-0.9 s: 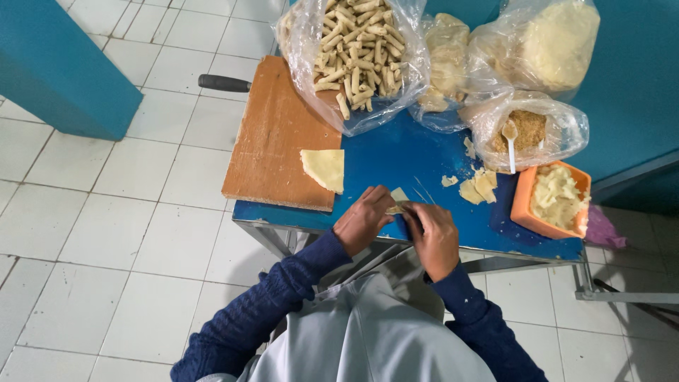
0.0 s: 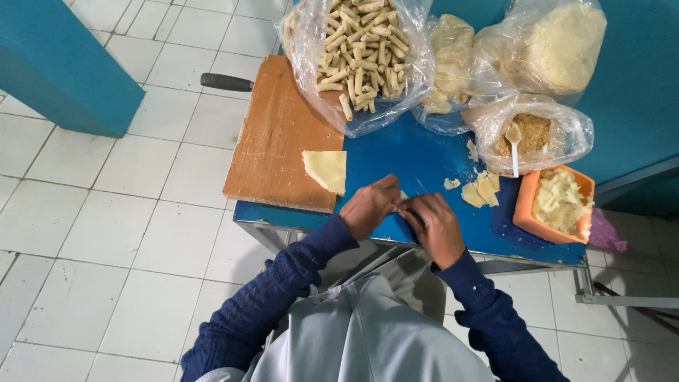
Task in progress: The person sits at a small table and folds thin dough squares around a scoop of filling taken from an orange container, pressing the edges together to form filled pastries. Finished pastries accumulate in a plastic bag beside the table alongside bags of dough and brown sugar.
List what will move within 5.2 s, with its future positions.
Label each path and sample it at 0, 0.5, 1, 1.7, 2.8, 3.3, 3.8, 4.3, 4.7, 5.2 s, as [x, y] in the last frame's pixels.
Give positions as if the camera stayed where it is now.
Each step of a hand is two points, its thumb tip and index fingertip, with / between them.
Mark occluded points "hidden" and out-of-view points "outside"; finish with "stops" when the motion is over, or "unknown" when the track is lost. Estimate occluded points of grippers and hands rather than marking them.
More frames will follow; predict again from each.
small rolled pastry: [400, 204] [401, 201] [404, 192] [402, 178] hidden hidden hidden hidden hidden hidden
stack of dough wrappers: [327, 169] [327, 169] [327, 169] [330, 169] [395, 166] [413, 179] [405, 182] [407, 182] [400, 179] [398, 179]
thin dough sheet: hidden hidden hidden hidden hidden hidden hidden hidden [451, 167] [423, 159]
left hand: [397, 207]/[394, 203] [398, 202]/[396, 198] [393, 196]/[403, 183] [326, 171]/[314, 149] [390, 176]/[384, 167] [409, 188]/[405, 178] [404, 187]/[400, 181] [405, 186]/[400, 186] [388, 177]/[384, 178] [393, 178]/[389, 178]
right hand: [403, 211]/[405, 205] [407, 208]/[407, 201] [416, 204]/[408, 180] [410, 183]/[407, 174] [403, 182]/[408, 174] [420, 185]/[417, 183] [420, 186]/[415, 186] [422, 186]/[418, 187] [475, 166]/[473, 165] [434, 168]/[429, 158]

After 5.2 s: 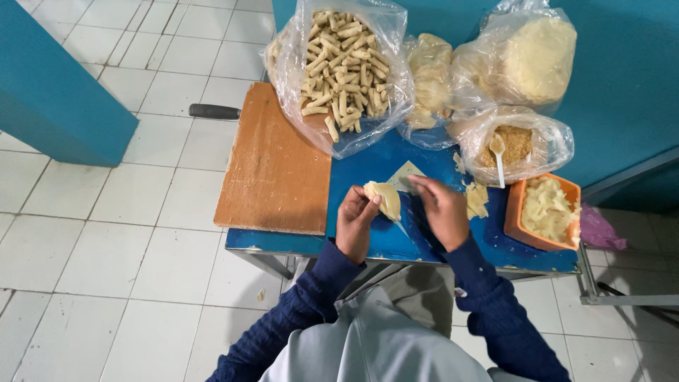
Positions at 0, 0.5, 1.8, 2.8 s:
thin dough sheet: hidden [412, 196] [413, 181] hidden
right hand: [417, 186]/[412, 176] [428, 194]/[429, 191] [390, 208]/[396, 202] [408, 203]/[409, 196]

